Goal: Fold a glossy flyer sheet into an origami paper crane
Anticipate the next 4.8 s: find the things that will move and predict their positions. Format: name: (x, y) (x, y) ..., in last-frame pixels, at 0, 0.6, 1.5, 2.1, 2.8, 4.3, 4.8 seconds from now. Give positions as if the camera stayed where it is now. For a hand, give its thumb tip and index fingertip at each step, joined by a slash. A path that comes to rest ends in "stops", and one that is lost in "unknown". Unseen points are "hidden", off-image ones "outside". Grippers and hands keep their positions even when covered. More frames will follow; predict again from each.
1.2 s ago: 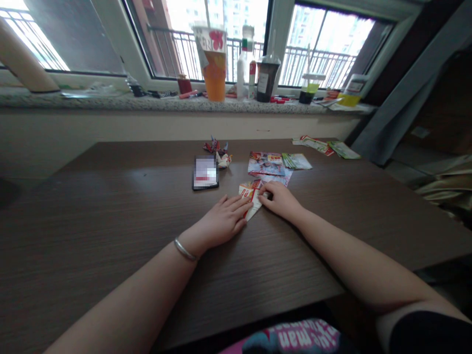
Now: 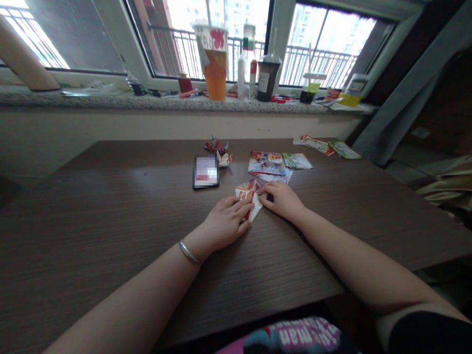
left hand: (251, 221)/(254, 206) (249, 218)/(248, 202) (249, 218)/(249, 202) (249, 220)/(249, 202) (248, 220)/(250, 202) (249, 231)/(248, 200) (249, 235)/(247, 200)
right hand: (259, 199)/(258, 196) (254, 215)/(250, 216) (257, 219)/(250, 221) (257, 215)/(254, 216) (261, 203)/(257, 202) (260, 197)/(266, 191) (254, 212)/(258, 190)

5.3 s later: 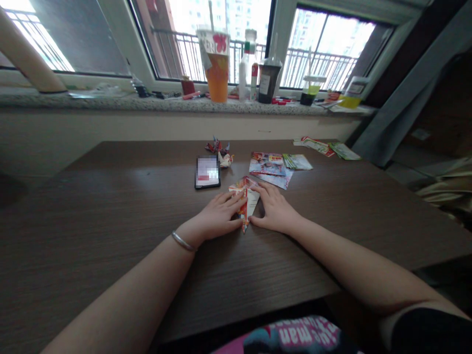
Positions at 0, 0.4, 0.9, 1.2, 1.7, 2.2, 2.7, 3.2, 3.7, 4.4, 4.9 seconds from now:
left hand: (245, 221)/(247, 197) (246, 222)/(248, 197) (245, 222)/(247, 197) (244, 222)/(242, 195) (246, 224)/(243, 197) (247, 224)/(247, 198) (246, 223)/(251, 204) (241, 209)/(243, 203) (230, 209)/(236, 201) (219, 205)/(227, 201) (228, 203)/(222, 205)
right hand: (250, 218)/(252, 189) (246, 226)/(249, 190) (245, 234)/(247, 191) (252, 211)/(254, 185) (254, 209)/(251, 184) (265, 189)/(257, 179) (258, 210)/(252, 196) (258, 212)/(253, 197) (262, 218)/(255, 198) (268, 204)/(267, 206) (270, 201)/(270, 205)

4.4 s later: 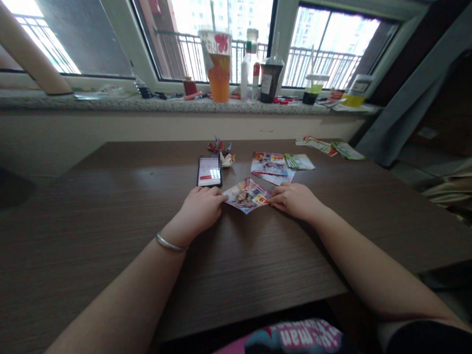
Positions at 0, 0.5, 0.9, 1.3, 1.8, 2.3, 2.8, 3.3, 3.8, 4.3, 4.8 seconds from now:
left hand: (220, 204)/(228, 200) (229, 202)/(224, 204) (232, 200)/(221, 201) (231, 203)/(221, 199) (224, 202)/(224, 199) (224, 199)/(224, 200) (232, 207)/(237, 209) (237, 215)/(245, 213) (238, 224)/(246, 219) (246, 230)/(251, 211) (246, 214)/(239, 222)
right hand: (270, 203)/(268, 205) (272, 201)/(271, 204) (265, 197)/(272, 196) (263, 202)/(270, 199) (272, 200)/(271, 199) (272, 198)/(270, 198) (267, 205)/(264, 207) (263, 216)/(257, 215) (262, 215)/(258, 217) (264, 213)/(261, 217) (260, 218)/(256, 221)

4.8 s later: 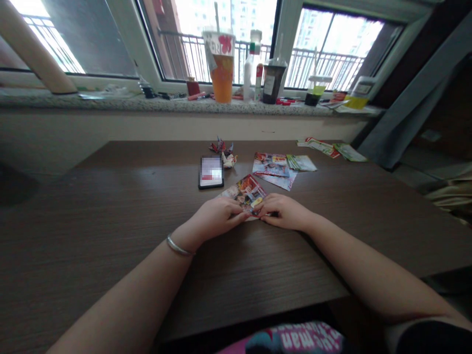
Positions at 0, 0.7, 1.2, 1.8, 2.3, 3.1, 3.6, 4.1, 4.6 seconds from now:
left hand: (249, 215)/(242, 223) (241, 207)/(233, 213) (237, 204)/(232, 208) (236, 203)/(231, 205) (235, 203)/(238, 204) (240, 225)/(247, 208) (244, 225)/(246, 209) stops
right hand: (263, 219)/(259, 222) (263, 212)/(261, 211) (263, 211)/(255, 211) (261, 212)/(255, 211) (261, 211)/(255, 210) (260, 208)/(254, 206) stops

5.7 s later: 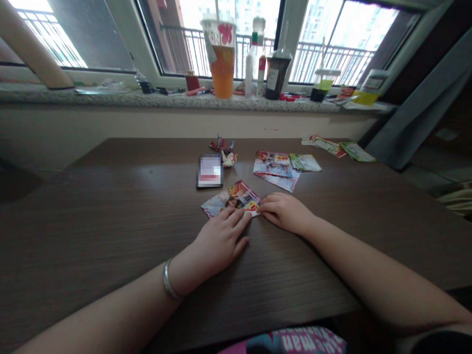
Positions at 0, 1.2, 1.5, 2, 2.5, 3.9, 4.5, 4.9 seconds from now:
left hand: (250, 238)/(251, 215) (247, 239)/(253, 218) (247, 238)/(252, 218) (248, 239)/(252, 219) (247, 238)/(252, 220) (247, 239)/(252, 220) (248, 231)/(254, 220) (237, 231)/(244, 225)
right hand: (262, 213)/(258, 214) (258, 220)/(252, 220) (258, 219)/(254, 217) (267, 215)/(265, 216) (277, 213)/(277, 216) (280, 203)/(272, 201) (262, 218)/(255, 220) (263, 218)/(257, 220)

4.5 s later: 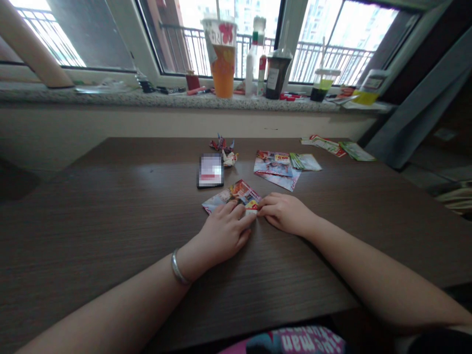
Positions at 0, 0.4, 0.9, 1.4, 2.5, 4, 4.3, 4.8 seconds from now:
folded glossy flyer sheet: (238, 198) (240, 199) (240, 201) (240, 202) (241, 199) (250, 210) stops
left hand: (250, 228)/(257, 217) (239, 227)/(246, 222) (225, 226)/(238, 225) (218, 226)/(230, 230) (232, 226)/(241, 211) (243, 236)/(247, 209) (243, 234)/(248, 205) (241, 225)/(246, 203)
right hand: (264, 216)/(257, 217) (265, 215)/(259, 217) (267, 215)/(260, 218) (268, 215)/(261, 218) (266, 214)/(258, 216) (265, 217)/(255, 211) (264, 225)/(253, 215) (264, 246)/(251, 222)

